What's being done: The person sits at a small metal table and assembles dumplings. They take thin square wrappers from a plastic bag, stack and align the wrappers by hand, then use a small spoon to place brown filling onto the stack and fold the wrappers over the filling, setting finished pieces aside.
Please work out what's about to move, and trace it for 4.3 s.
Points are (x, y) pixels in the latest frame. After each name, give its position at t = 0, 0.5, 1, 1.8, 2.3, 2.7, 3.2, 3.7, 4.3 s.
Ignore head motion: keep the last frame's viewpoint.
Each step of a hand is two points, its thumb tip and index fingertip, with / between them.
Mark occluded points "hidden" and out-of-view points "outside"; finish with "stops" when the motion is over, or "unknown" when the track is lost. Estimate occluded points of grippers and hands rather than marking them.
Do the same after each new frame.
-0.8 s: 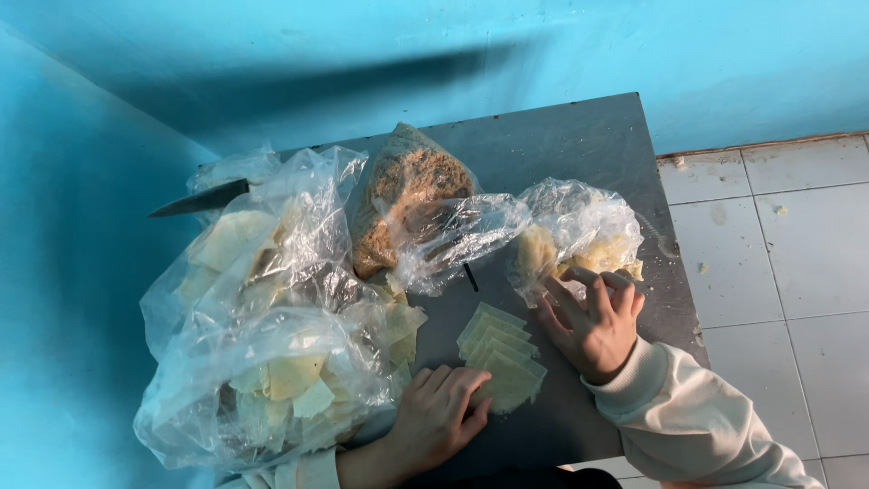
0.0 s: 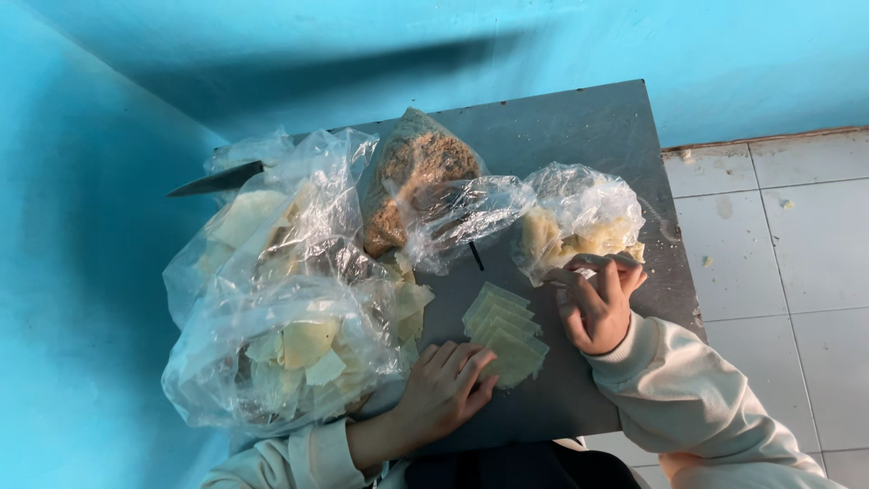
small black spoon: (474, 250) (474, 250) (474, 250) (474, 250) (474, 250) (470, 242) (459, 223) (465, 228) (510, 250)
left hand: (493, 381)/(491, 354) (488, 380)/(480, 365) (490, 381)/(485, 367) (486, 384)/(485, 367) (491, 392)/(488, 368) (482, 403)/(481, 382) (476, 403)/(478, 385) (476, 404)/(477, 385) (479, 417)/(486, 386)
right hand: (567, 295)/(565, 271) (542, 357)/(506, 344) (546, 349)/(516, 339) (539, 362)/(507, 344) (529, 315)/(507, 289) (490, 279)/(465, 269) (466, 249)/(465, 241) (465, 243)/(470, 239) (547, 274)/(545, 269)

